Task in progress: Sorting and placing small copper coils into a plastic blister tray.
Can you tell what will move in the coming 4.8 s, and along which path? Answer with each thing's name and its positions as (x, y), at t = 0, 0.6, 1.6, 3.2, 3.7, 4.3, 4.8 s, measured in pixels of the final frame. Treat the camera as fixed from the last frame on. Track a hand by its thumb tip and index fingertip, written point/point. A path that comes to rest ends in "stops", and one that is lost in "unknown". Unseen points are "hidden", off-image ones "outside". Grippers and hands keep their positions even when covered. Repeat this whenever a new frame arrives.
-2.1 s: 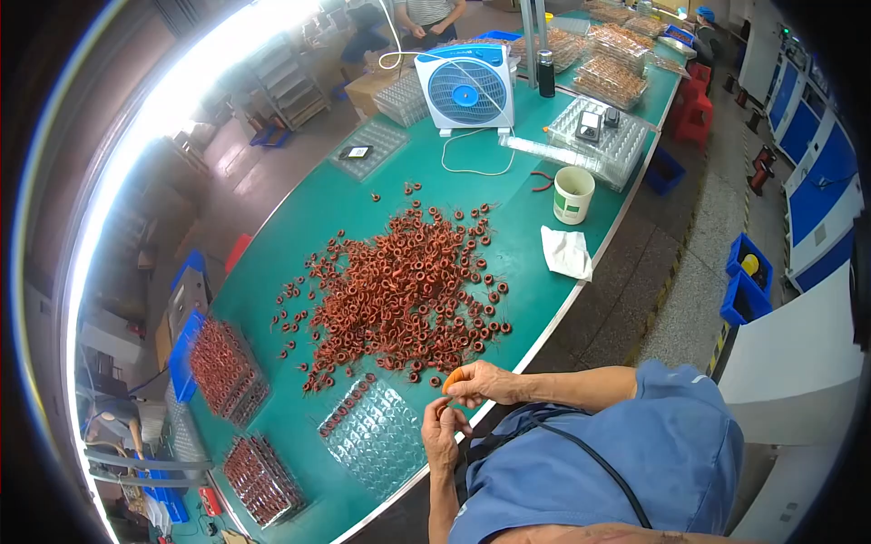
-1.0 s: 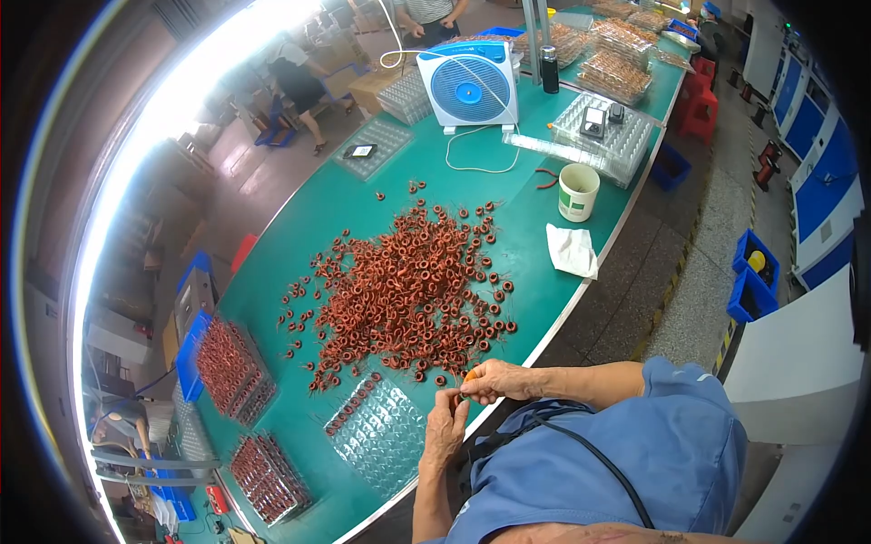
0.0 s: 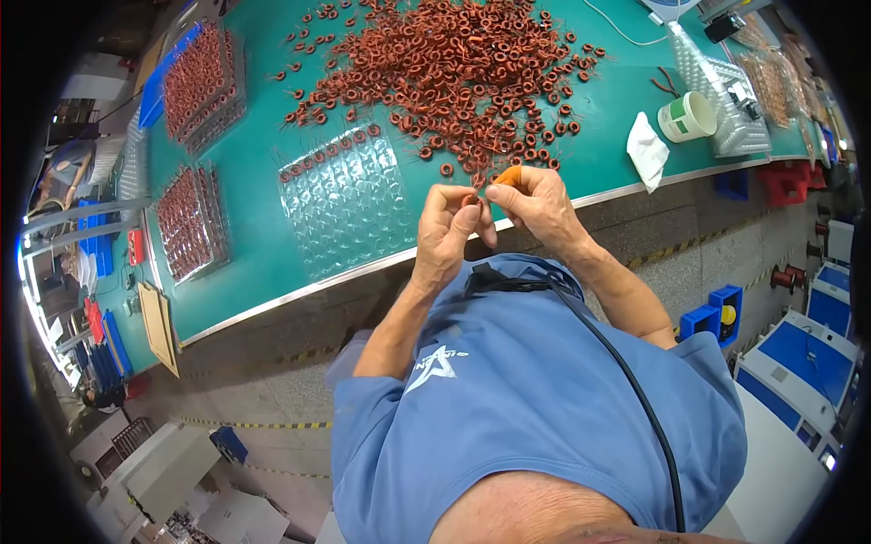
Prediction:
small copper coil: (471, 203) (454, 201) (419, 213) (379, 142) stops
small copper coil: hidden hidden hidden (447, 185) (469, 195) (457, 187) (447, 192)
left hand: (473, 208)/(474, 193) (456, 202)/(469, 201) (418, 208)/(417, 202) (435, 204)/(431, 190) (475, 201)/(477, 189) (467, 187)/(470, 177) (445, 183)/(454, 177)
right hand: (493, 189)/(494, 197) (473, 205)/(471, 186) (419, 201)/(422, 191) (463, 174)/(458, 172) (483, 181)/(477, 183) (492, 176)/(494, 168) (484, 168)/(481, 162)

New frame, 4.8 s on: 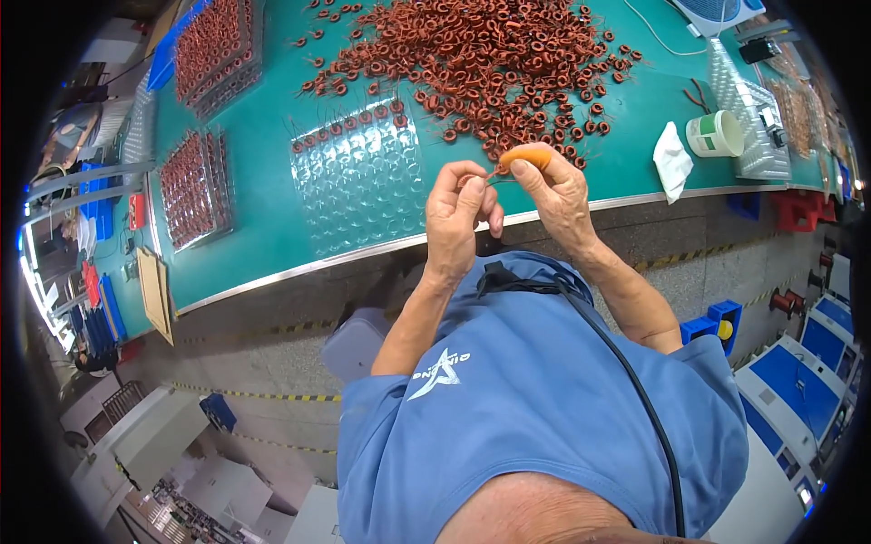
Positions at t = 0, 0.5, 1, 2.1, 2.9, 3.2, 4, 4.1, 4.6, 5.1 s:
small copper coil: (475, 184) (479, 197) (482, 200) (486, 201) (485, 211) (484, 205) (381, 196) (363, 171) (378, 126) (350, 137)
left hand: (475, 174)/(484, 169) (495, 190)/(493, 172) (491, 198)/(499, 193) (492, 198)/(503, 198) (497, 222)/(490, 201) (490, 209)/(489, 195) (393, 192)/(397, 186) (373, 196)/(372, 183) (372, 234)/(369, 220) (396, 245)/(378, 205)
right hand: (517, 163)/(512, 156) (528, 165)/(517, 180) (517, 171)/(514, 187) (521, 172)/(509, 176) (501, 196)/(507, 204) (506, 190)/(510, 197) (391, 181)/(399, 182) (383, 157)/(392, 156) (399, 125)/(410, 100) (460, 98)/(458, 79)

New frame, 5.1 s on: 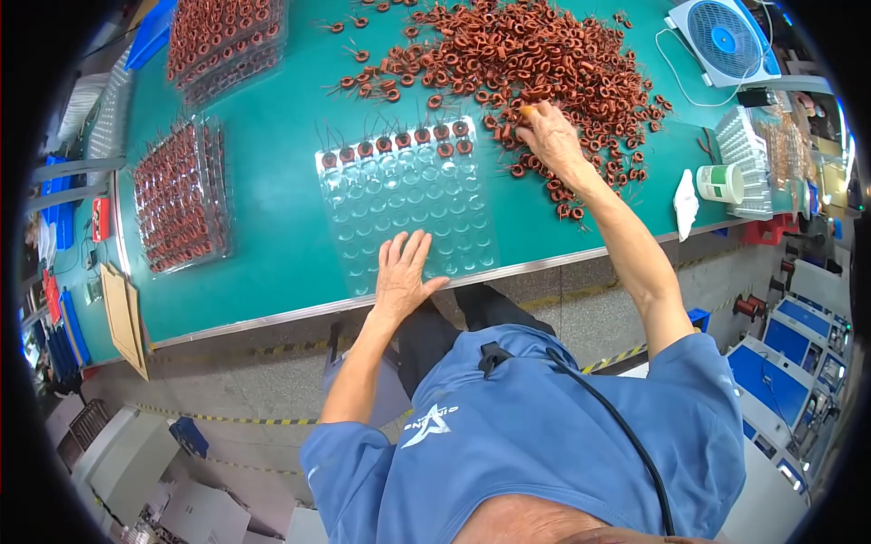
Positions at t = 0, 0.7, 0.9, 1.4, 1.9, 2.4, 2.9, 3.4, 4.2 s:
small copper coil: hidden hidden hidden (472, 97) (496, 189) (523, 229) (550, 218) (530, 240) (549, 232)
left hand: (443, 281)/(427, 237) (408, 286)/(386, 247) (405, 283)/(387, 247) (396, 271)/(382, 243) (441, 193)/(437, 169) (396, 149)/(393, 135) (426, 161)/(422, 143) (535, 247)/(532, 222) (548, 237)/(544, 223)
right hand: (522, 130)/(524, 110) (446, 108)/(425, 98) (435, 111)/(426, 100) (472, 104)/(471, 91) (499, 188)/(493, 184) (516, 235)/(515, 226) (546, 228)/(544, 215) (539, 229)/(532, 234) (572, 235)/(575, 232)

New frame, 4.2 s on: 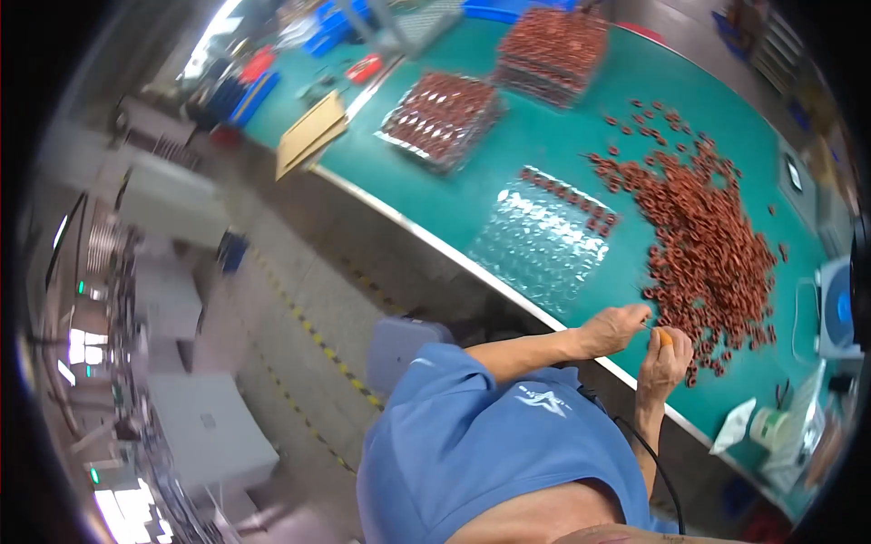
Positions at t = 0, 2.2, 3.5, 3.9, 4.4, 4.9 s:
small copper coil: (645, 321) (648, 315) (644, 324) (646, 323) (616, 342) (655, 334)
left hand: (641, 326)/(645, 316) (644, 322)/(651, 315) (644, 324)/(643, 328) (640, 335)/(642, 325) (606, 354)/(618, 341) (654, 335)/(657, 329)
right hand: (659, 330)/(661, 331) (669, 324)/(656, 322) (668, 326)/(663, 325) (655, 327)/(645, 333) (629, 340)/(620, 346) (670, 339)/(662, 341)

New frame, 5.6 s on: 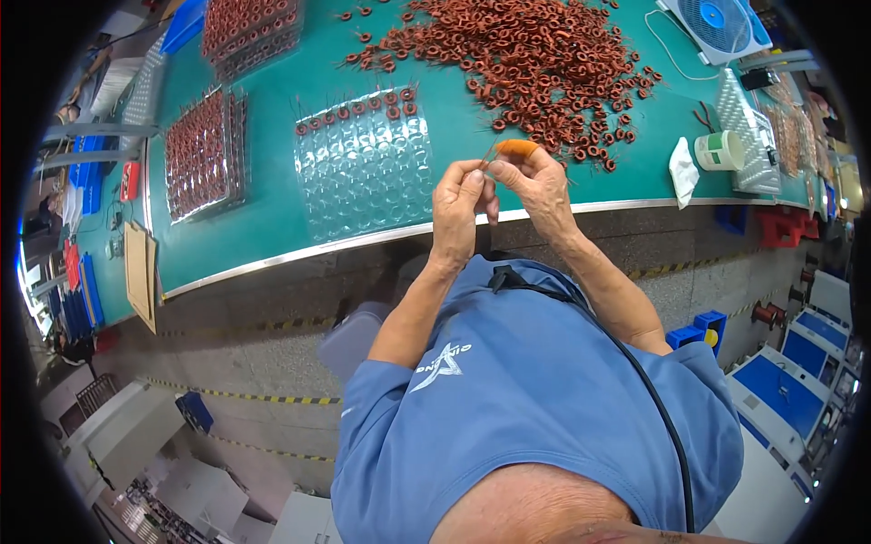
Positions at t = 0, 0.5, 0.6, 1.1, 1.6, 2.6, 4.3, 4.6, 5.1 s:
small copper coil: (482, 173) (412, 168) (398, 167) (377, 116) stops
small copper coil: hidden hidden hidden hidden hidden (511, 135) (528, 159) (530, 161) (525, 165)
left hand: (476, 172)/(489, 166) (412, 169)/(420, 162) (399, 168)/(398, 157) (373, 210)/(373, 199) (414, 210)/(417, 200) (515, 151)/(506, 125) (541, 164)/(534, 153) (533, 165)/(534, 153) (528, 160)/(527, 164)
right hand: (495, 167)/(496, 152) (414, 155)/(428, 134) (402, 144)/(411, 125) (418, 105)/(426, 84) (498, 132)/(494, 111) (519, 124)/(518, 120) (543, 148)/(532, 151) (548, 157)/(549, 158) (544, 163)/(548, 164)

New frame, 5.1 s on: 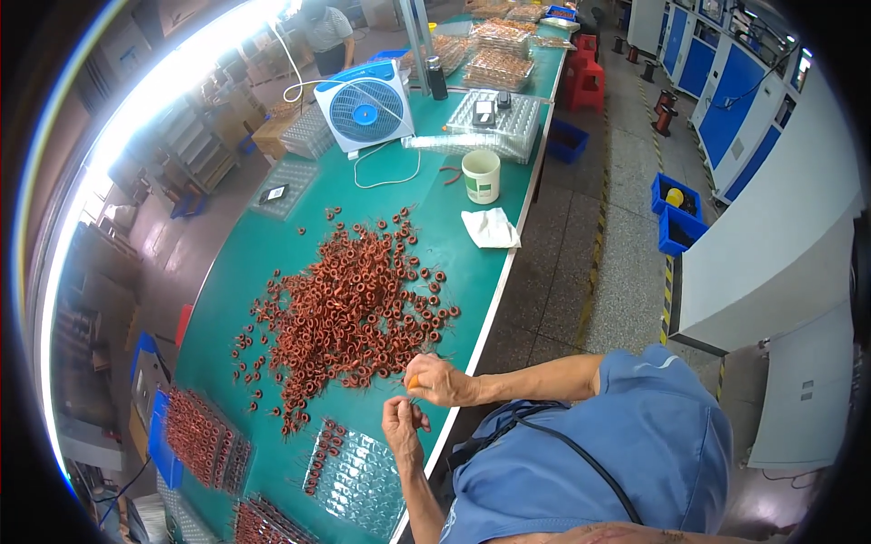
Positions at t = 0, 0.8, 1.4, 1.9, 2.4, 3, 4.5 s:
small copper coil: (407, 404) (392, 396) (401, 406) (413, 405) (408, 408) (418, 404) (380, 464)
left hand: (404, 400)/(409, 399) (392, 398)/(385, 384) (400, 408)/(400, 398) (411, 412)/(415, 401) (400, 411)/(407, 402) (424, 416)/(409, 403) (373, 465)/(373, 460)
right hand: (411, 392)/(414, 387) (405, 372)/(404, 381) (401, 386)/(408, 385) (407, 390)/(410, 392) (407, 384)/(413, 378) (411, 397)/(422, 400) (364, 458)/(366, 451)

